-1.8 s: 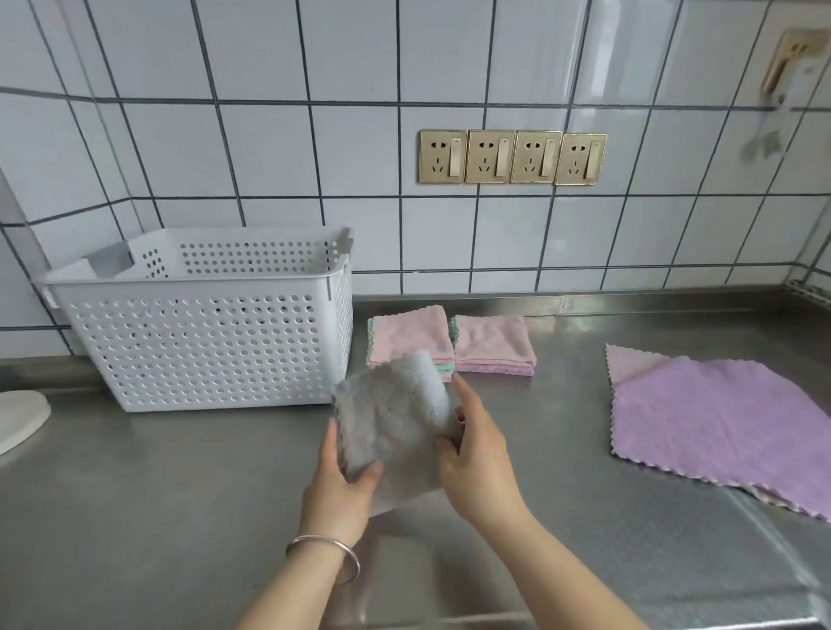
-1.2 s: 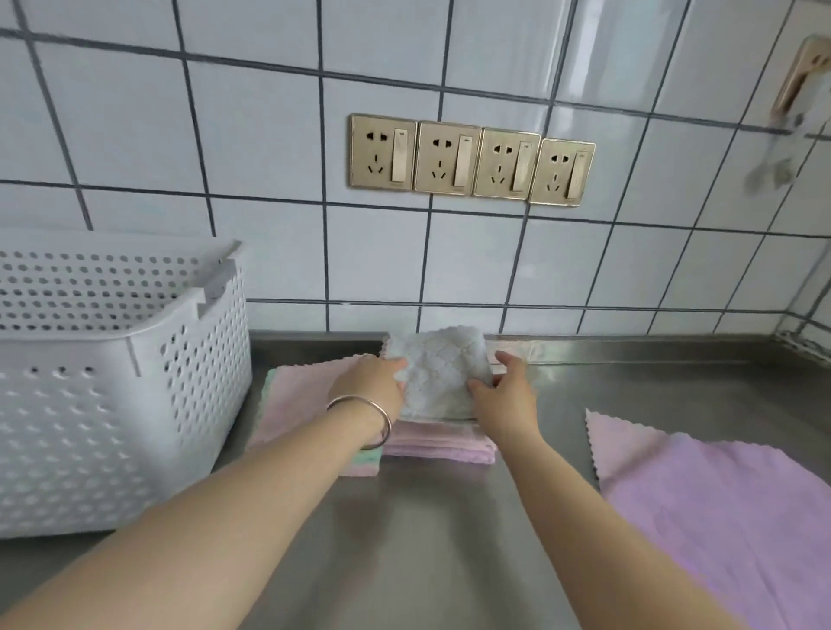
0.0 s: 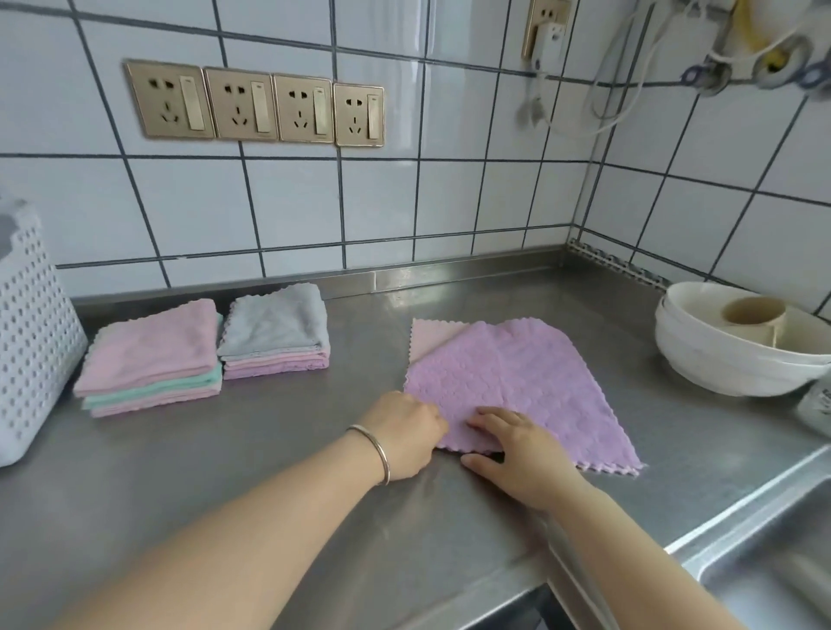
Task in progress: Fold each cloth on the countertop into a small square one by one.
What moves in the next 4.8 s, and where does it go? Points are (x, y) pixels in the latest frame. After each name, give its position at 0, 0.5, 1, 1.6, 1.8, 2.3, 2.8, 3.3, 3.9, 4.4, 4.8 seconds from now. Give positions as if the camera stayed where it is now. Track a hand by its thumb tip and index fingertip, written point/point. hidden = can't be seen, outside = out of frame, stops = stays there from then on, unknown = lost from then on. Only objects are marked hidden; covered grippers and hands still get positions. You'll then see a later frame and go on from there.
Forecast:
purple and grey cloth: (519, 387) (524, 386) (495, 316) (261, 271) (219, 278) (239, 503) (242, 579) (268, 518) (250, 516) (272, 510) (282, 513)
left hand: (428, 431)/(432, 426) (429, 413)/(428, 427) (411, 268)/(412, 276) outside/(21, 107) outside outside outside (7, 534)/(19, 554) (89, 526)/(67, 462) (202, 603)/(195, 509) (240, 600)/(224, 496)
right hand: (462, 453)/(465, 408) (465, 416)/(473, 421) (593, 280)/(568, 269) (337, 146)/(326, 153) (299, 201)/(281, 203) (353, 619)/(288, 600) outside (332, 460)/(339, 476) (288, 474)/(294, 412) (286, 559)/(345, 485) (344, 544)/(397, 484)

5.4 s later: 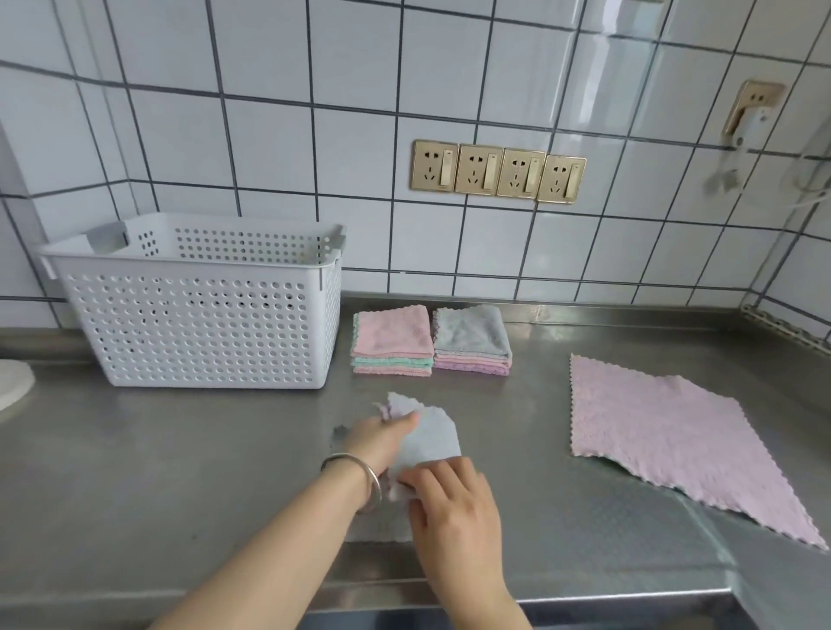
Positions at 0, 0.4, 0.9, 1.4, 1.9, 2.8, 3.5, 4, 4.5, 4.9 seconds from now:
purple and grey cloth: (418, 444) (392, 476) (390, 478) (388, 479) (379, 482) (382, 486) (399, 357) (392, 327) stops
pink and green cloth: (678, 439) (678, 439) (678, 439) (678, 439) (678, 439) (678, 439) (678, 439) (678, 439) (678, 439) (629, 452)
left hand: (429, 409)/(413, 437) (370, 435)/(347, 415) (376, 436)/(369, 443) (360, 427)/(356, 436) (334, 434)/(333, 439) (369, 457)/(337, 431) (363, 355)/(350, 339) (371, 336)/(371, 319) (440, 371)/(446, 343) (488, 421)/(481, 402)
right hand: (424, 495)/(406, 491) (424, 541)/(405, 482) (429, 533)/(405, 473) (423, 537)/(398, 481) (421, 553)/(391, 497) (405, 474)/(410, 435) (433, 364)/(447, 373) (420, 329)/(432, 328) (543, 428)/(548, 405) (564, 521)/(562, 503)

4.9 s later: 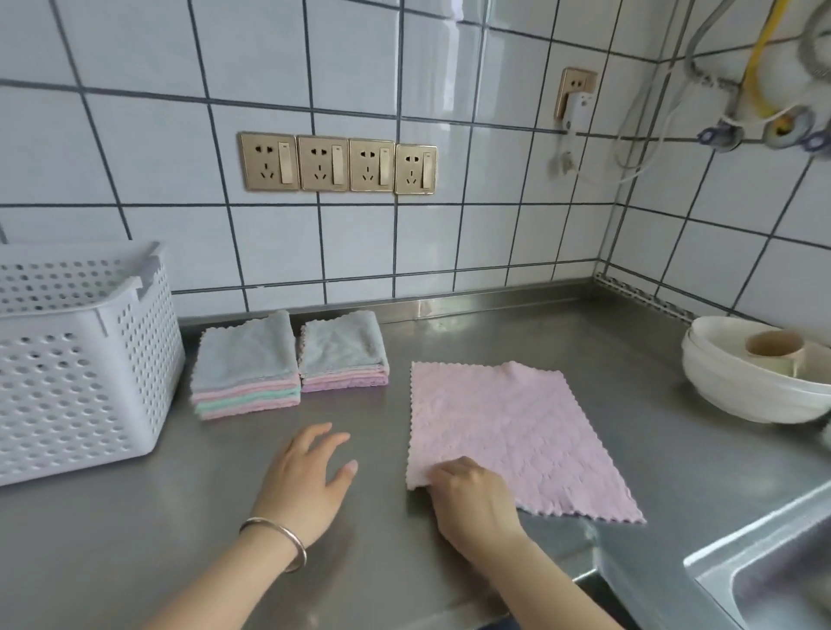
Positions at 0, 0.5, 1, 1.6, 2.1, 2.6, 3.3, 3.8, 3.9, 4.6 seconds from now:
pink and green cloth: (513, 435) (328, 557) (327, 552) (321, 549) (302, 545) (310, 540) (315, 499) stops
left hand: (352, 452)/(348, 428) (219, 551)/(216, 504) (181, 469)/(185, 453) (232, 535)/(224, 477) outside/(213, 626) outside (162, 495)/(143, 497) (280, 526)/(267, 480) (270, 539)/(257, 484) (293, 553)/(262, 486)
right hand: (449, 538)/(443, 521) outside (406, 443)/(423, 440) (329, 489)/(327, 455) outside/(341, 600) (448, 578)/(485, 595) (392, 451)/(395, 458) (291, 529)/(296, 490) (319, 530)/(329, 483) (399, 504)/(427, 454)

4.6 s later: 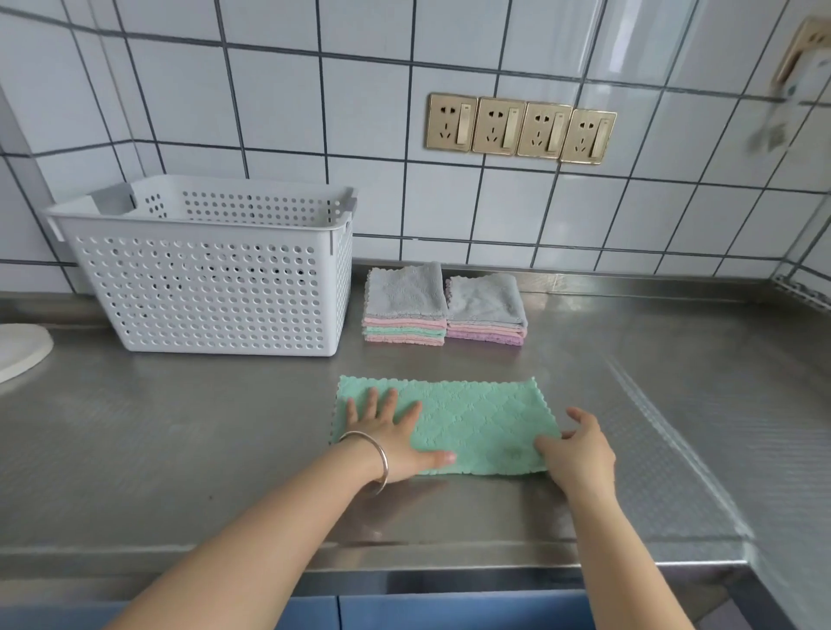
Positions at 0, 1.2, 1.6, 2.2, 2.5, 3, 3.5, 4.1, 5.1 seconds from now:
pink and green cloth: (448, 425) (386, 419) (385, 422) (387, 424) (388, 425) (431, 365) (496, 271) (489, 284) (500, 299)
stack of pink and purple cloths: (486, 333) (486, 333) (486, 333) (486, 333) (486, 333) (486, 333) (486, 333) (486, 333) (508, 342)
left hand: (449, 452)/(421, 397) (357, 387)/(349, 379) (362, 394)/(336, 366) (386, 413)/(368, 378) (356, 420)/(332, 421) (390, 361)/(398, 355) (471, 268)/(478, 267) (462, 290)/(462, 284) (476, 291)/(450, 303)
right hand: (544, 440)/(571, 407) (439, 444)/(407, 396) (418, 449)/(402, 404) (400, 421)/(417, 388) (440, 427)/(453, 398) (474, 369)/(480, 343) (529, 286)/(537, 274) (514, 310)/(522, 311) (513, 309)/(517, 336)

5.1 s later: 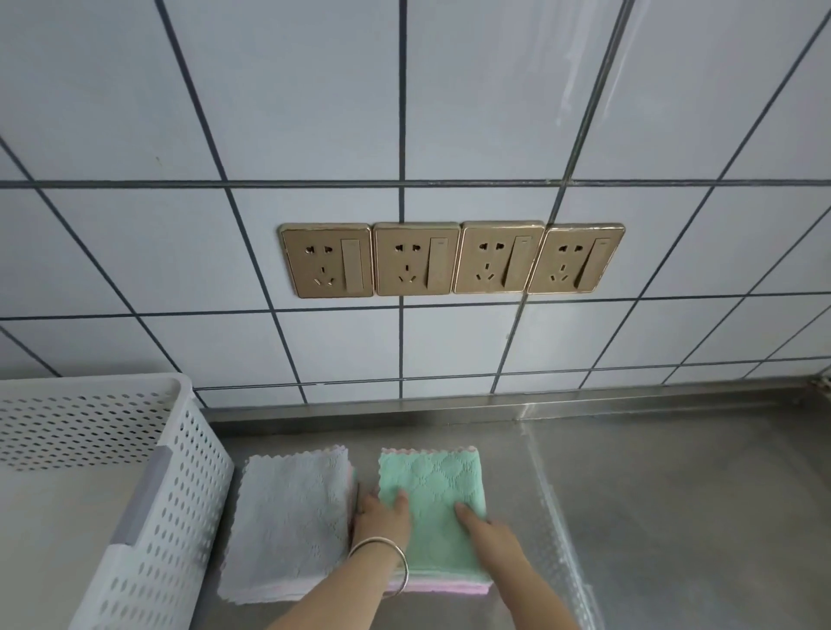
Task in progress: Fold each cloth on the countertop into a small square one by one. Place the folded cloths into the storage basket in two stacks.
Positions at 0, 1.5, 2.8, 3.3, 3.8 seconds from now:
pink and green cloth: (432, 510) outside outside outside outside
stack of pink and purple cloths: (441, 585) outside outside outside outside
left hand: (400, 491)/(369, 492) outside (10, 549)/(39, 463) outside/(30, 451) (165, 545)/(181, 483)
right hand: (454, 507)/(462, 528) outside/(15, 494) (18, 541)/(46, 469) (5, 461)/(28, 449) (304, 473)/(280, 466)

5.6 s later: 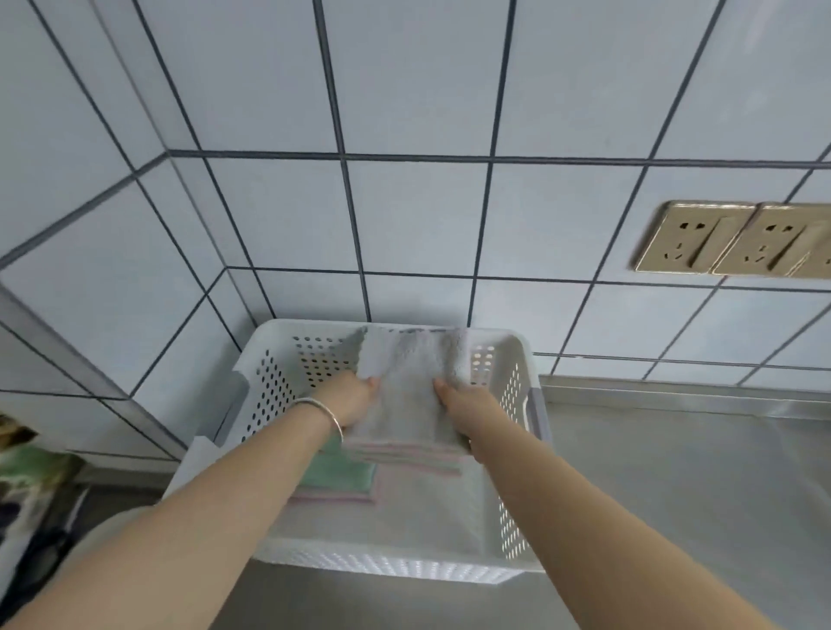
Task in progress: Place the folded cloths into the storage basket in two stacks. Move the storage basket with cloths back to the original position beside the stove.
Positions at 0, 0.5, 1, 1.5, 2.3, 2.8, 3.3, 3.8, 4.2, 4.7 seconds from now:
purple and grey cloth: (409, 387) (431, 436) (430, 442) (432, 448) (419, 448) (411, 454) (411, 454) (426, 464) (457, 522) outside
pink and green cloth: (338, 468) (338, 468) (338, 468) (338, 468) (338, 468) (338, 468) (338, 468) (327, 452) (348, 473) outside
stack of pink and purple cloths: (334, 496) (334, 496) (334, 496) (334, 496) (334, 496) (334, 496) (334, 496) (319, 511) (325, 539) outside
stack of pink and green cloths: (406, 456) (429, 493) (427, 496) (424, 503) (414, 500) (419, 500) (419, 500) (424, 511) (448, 570) outside
white perforated storage basket: (377, 455) (377, 455) (377, 455) (377, 455) (377, 455) (377, 455) (364, 450) (366, 465) (389, 513) outside
right hand: (431, 378)/(437, 400) (460, 438)/(467, 441) (457, 452)/(456, 458) (464, 471)/(459, 468) (445, 482)/(439, 413) (394, 397)/(397, 380) (525, 404)/(536, 367) (536, 422)/(527, 423) (628, 523)/(612, 507) unknown

